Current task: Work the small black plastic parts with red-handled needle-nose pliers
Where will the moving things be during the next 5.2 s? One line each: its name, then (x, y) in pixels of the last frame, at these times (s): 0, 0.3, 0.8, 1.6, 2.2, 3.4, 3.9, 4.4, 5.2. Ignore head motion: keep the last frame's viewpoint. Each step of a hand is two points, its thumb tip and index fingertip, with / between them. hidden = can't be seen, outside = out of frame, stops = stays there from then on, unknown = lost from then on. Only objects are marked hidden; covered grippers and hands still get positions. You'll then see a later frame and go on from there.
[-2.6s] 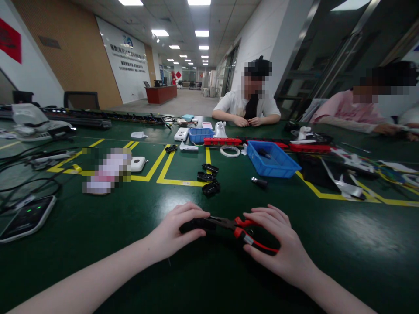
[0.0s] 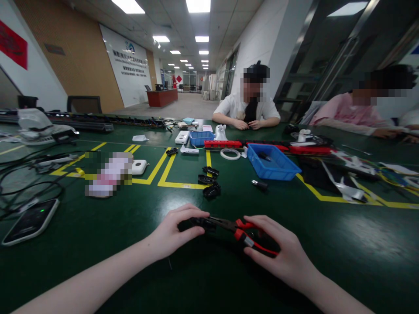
small black plastic part: (197, 224) (197, 224) (198, 225) (198, 226) (198, 223) (199, 227) (199, 231) stops
left hand: (202, 228)/(211, 215) (202, 228)/(210, 215) (202, 230)/(210, 216) (202, 230)/(211, 216) (203, 228)/(210, 215) (203, 234)/(211, 221) (203, 238)/(213, 223) stops

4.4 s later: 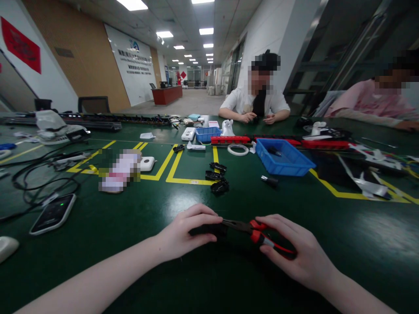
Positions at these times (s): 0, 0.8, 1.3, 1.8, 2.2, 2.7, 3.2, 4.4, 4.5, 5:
left hand: (213, 236)/(224, 221) (213, 235)/(222, 218) (214, 235)/(220, 218) (214, 236)/(221, 219) (214, 237)/(220, 219) (214, 236)/(220, 216) (213, 235)/(219, 212) (212, 235)/(220, 217) stops
right hand: (262, 239)/(255, 220) (262, 238)/(257, 215) (264, 238)/(258, 214) (263, 240)/(257, 216) (265, 238)/(259, 216) (264, 240)/(258, 217) (266, 234)/(260, 213) (263, 235)/(259, 214) stops

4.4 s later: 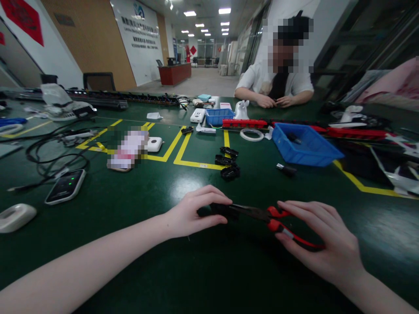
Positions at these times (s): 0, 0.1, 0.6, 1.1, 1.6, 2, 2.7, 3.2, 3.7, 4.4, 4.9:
small black plastic part: (223, 211) (223, 211) (224, 212) (225, 213) (225, 215) (225, 210) (223, 209) (224, 205) (221, 208) (220, 199) (221, 205)
left hand: (225, 220)/(234, 203) (225, 222)/(235, 204) (226, 220)/(235, 206) (226, 223)/(235, 207) (226, 226)/(235, 209) (226, 221)/(234, 204) (225, 221)/(232, 200) (225, 216)/(232, 196) (227, 222)/(233, 200) (223, 207)/(230, 183) (225, 212)/(232, 198)

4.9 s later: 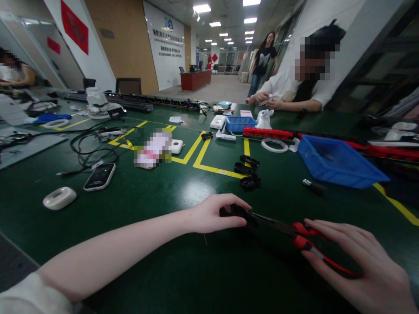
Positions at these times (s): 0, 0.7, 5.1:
red-handled needle-nose pliers: (303, 237) (301, 231) (293, 238)
small black plastic part: (242, 215) (244, 224) (244, 221)
left hand: (246, 223)/(253, 210) (233, 213)/(250, 213) unknown
right hand: (309, 248)/(306, 224) (306, 241)/(303, 219) (298, 245)/(294, 220)

